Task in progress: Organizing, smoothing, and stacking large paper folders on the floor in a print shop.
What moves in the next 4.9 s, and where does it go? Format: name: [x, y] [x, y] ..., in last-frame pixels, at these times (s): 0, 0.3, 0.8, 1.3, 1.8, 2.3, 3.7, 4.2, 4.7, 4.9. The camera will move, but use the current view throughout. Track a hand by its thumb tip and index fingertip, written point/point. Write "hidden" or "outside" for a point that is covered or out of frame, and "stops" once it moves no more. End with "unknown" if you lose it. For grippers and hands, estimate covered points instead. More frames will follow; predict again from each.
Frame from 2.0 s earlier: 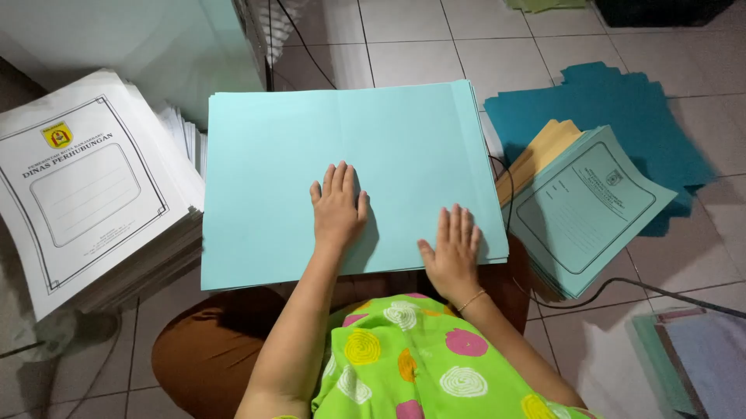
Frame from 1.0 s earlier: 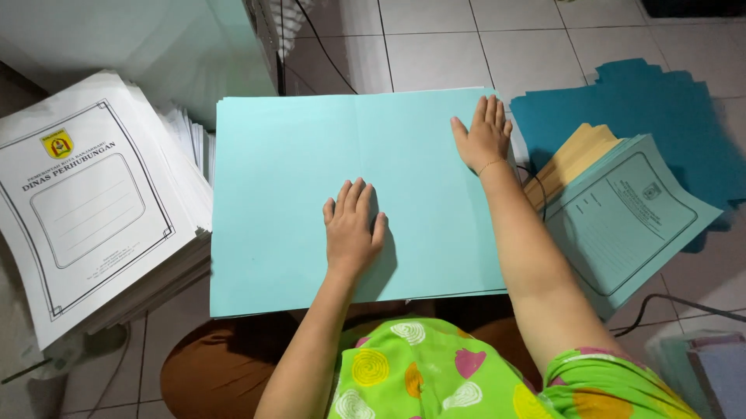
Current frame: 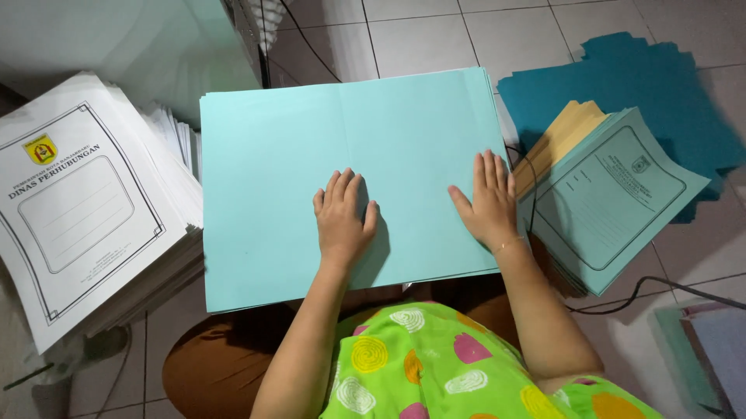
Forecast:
left hand: [372, 204]/[359, 178] [374, 202]/[360, 177] [367, 201]/[363, 178] [369, 205]/[362, 181] [370, 203]/[365, 187] [370, 205]/[362, 186] [356, 207]/[344, 180] [357, 208]/[344, 181] [384, 208]/[374, 160] [373, 123]/[352, 88]
right hand: [449, 188]/[478, 157] [406, 252]/[430, 214] [466, 237]/[496, 209] [454, 249]/[484, 217] [436, 87]/[473, 73] [462, 219]/[502, 195] [462, 236]/[483, 205] [390, 271]/[386, 234] [468, 190]/[489, 162] [470, 192]/[491, 164]

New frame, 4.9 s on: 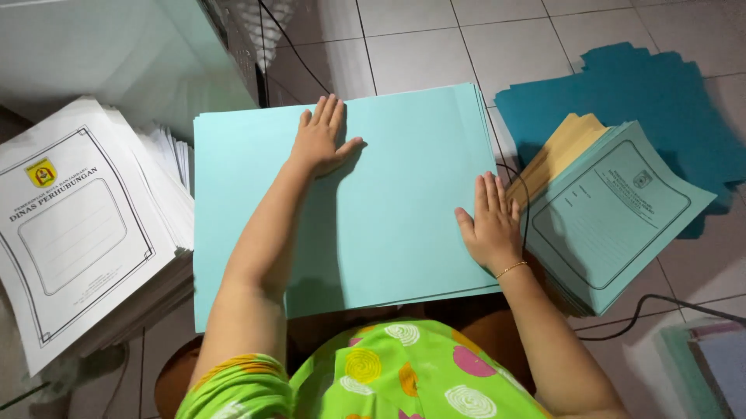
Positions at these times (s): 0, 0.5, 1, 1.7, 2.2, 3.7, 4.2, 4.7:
left hand: [361, 140]/[341, 105] [367, 293]/[391, 261] [377, 185]/[361, 151] [361, 272]/[323, 243] [267, 291]/[208, 292] [358, 147]/[342, 112] [326, 291]/[307, 255] [379, 298]/[356, 253]

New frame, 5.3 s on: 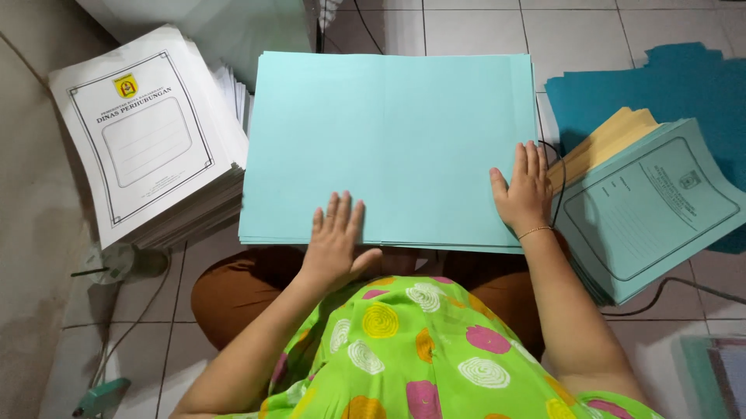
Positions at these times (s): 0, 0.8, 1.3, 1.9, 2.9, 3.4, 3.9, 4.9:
left hand: [384, 253]/[360, 203] [413, 203]/[418, 159] [419, 120]/[411, 83] [304, 224]/[281, 197] [359, 216]/[322, 188] [588, 214]/[591, 178] [531, 232]/[545, 221] [562, 233]/[558, 194]
right hand: [492, 172]/[519, 148] [494, 174]/[520, 149] [494, 173]/[521, 148] [492, 175]/[519, 151] [492, 173]/[514, 152] [611, 205]/[621, 201] [638, 255]/[660, 288] [616, 248]/[644, 275]

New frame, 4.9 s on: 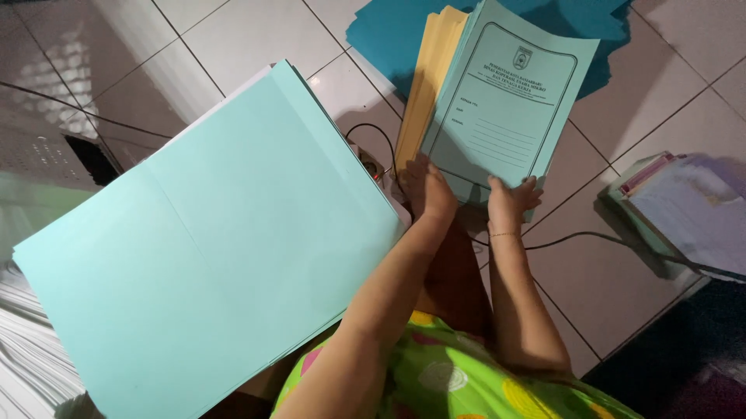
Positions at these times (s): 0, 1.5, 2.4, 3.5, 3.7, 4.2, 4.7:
light green printed paper folder: [506, 109] [240, 203] [262, 233] [198, 281] [200, 276] [192, 274] [192, 274]
left hand: [446, 185]/[418, 154] [248, 346]/[230, 334] [313, 316]/[268, 305] [227, 370]/[240, 353] [237, 291]/[193, 268] [247, 282]/[197, 258] [244, 280]/[194, 258]
right hand: [493, 175]/[532, 179] [393, 231]/[385, 198] [373, 262]/[376, 215] [403, 227]/[392, 194] [404, 224]/[395, 191] [304, 205]/[329, 156] [273, 179]/[307, 131]

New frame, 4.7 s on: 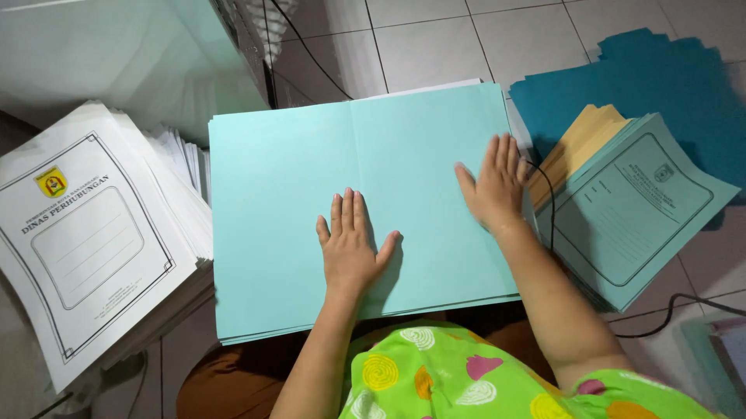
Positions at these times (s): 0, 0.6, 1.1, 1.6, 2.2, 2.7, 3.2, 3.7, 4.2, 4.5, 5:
left hand: [398, 232]/[358, 196] [395, 229]/[355, 192] [373, 219]/[357, 190] [360, 220]/[359, 193] [366, 221]/[358, 195] [372, 224]/[360, 200] [373, 222]/[356, 197] [375, 222]/[356, 198] [372, 217]/[357, 197] [366, 216]/[358, 199] [364, 216]/[357, 199]
right hand: [456, 165]/[495, 142] [443, 98]/[478, 74] [463, 261]/[497, 229] [466, 269]/[492, 234] [446, 273]/[463, 233] [449, 103]/[485, 78] [471, 221]/[509, 189] [450, 145]/[482, 118] [387, 298]/[388, 256] [478, 269]/[503, 234] [412, 296]/[415, 252]

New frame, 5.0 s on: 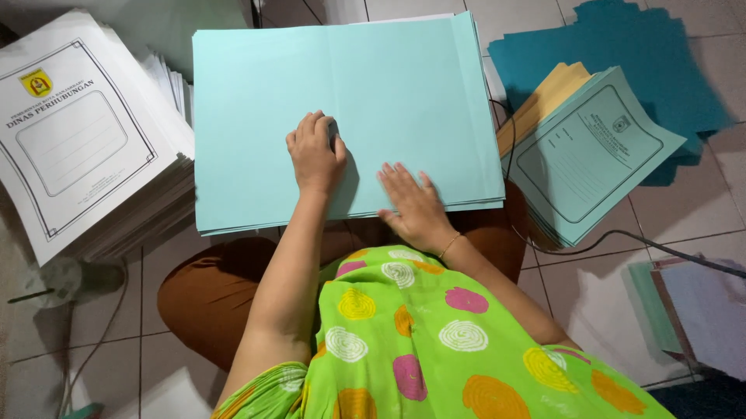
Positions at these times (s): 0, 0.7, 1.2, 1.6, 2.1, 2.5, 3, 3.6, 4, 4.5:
left hand: [336, 139]/[330, 122] [363, 131]/[354, 85] [382, 175]/[377, 136] [351, 89]/[346, 52] [357, 193]/[343, 159] [330, 196]/[299, 170] [273, 210]/[229, 192] [352, 74]/[342, 42] [369, 202]/[380, 160] [351, 72]/[336, 47]
right hand: [377, 211]/[381, 172] [445, 132]/[475, 108] stops

